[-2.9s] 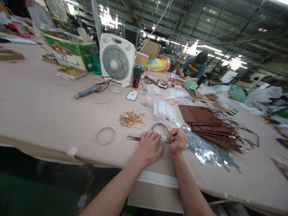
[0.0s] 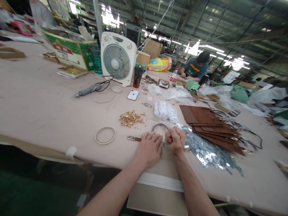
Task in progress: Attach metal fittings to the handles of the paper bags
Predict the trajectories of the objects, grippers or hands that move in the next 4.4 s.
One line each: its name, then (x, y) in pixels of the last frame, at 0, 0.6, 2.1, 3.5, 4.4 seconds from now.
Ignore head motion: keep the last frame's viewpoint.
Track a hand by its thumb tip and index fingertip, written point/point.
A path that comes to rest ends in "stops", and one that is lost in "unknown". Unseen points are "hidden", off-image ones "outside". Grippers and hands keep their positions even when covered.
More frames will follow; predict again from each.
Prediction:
cloth-wrapped hand tool: (172, 137) (176, 145) (170, 136) (163, 138) (163, 136)
right hand: (175, 130)/(175, 139) (183, 139)/(179, 146) (171, 126)/(171, 136) (159, 130)/(160, 138) (163, 128)/(163, 137)

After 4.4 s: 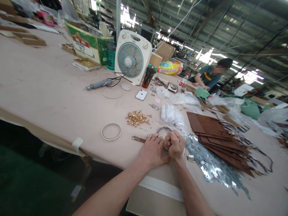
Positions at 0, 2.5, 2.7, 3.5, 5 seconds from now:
cloth-wrapped hand tool: (171, 142) outside outside (272, 214) (262, 198)
right hand: (173, 134)/(172, 144) outside unknown

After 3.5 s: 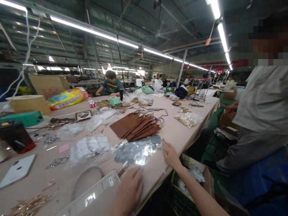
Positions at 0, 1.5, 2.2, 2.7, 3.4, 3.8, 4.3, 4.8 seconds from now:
cloth-wrapped hand tool: (165, 149) (161, 144) (159, 148) (161, 156) stops
left hand: (140, 183)/(143, 171) (155, 154)/(153, 146) (150, 152)/(149, 147) (139, 167)/(140, 157) outside/(86, 205) outside/(87, 206) outside outside/(81, 214)
right hand: (165, 150)/(162, 142) (158, 142)/(157, 141) (160, 150)/(160, 142) unknown

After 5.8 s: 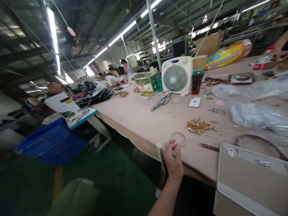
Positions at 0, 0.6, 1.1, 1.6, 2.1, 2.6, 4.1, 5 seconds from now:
long beige tape strip: (162, 168) (160, 168) (201, 178) (201, 183) (201, 181) (197, 181) (194, 181) (195, 180)
left hand: (176, 148)/(177, 147) (158, 146)/(158, 150) (274, 186)/(273, 194) outside outside outside outside outside

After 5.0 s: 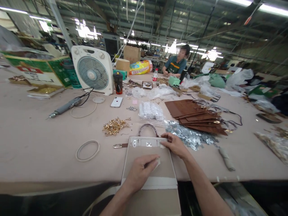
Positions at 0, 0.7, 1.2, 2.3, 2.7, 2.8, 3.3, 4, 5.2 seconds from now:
long beige tape strip: (110, 191) (101, 203) (101, 204) (94, 208) (95, 203) (97, 201) (96, 195) (102, 190) (94, 202)
small beige tape piece: hidden hidden hidden hidden (160, 152) (158, 146) (145, 143) (146, 143) (145, 146)
left hand: (158, 162)/(161, 158) (155, 176)/(158, 150) (158, 176)/(161, 165) (150, 182)/(152, 187) (146, 167)/(149, 172) (147, 169)/(151, 173) (148, 173)/(152, 175) (148, 171)/(152, 174) (142, 177)/(146, 156)
right hand: (161, 141)/(161, 137) (163, 172)/(159, 163) (159, 174)/(157, 175) (153, 179)/(154, 183) (162, 157)/(161, 157) (159, 147)/(158, 147) (147, 142)/(147, 145) (146, 143)/(147, 136) (145, 173)/(144, 176)

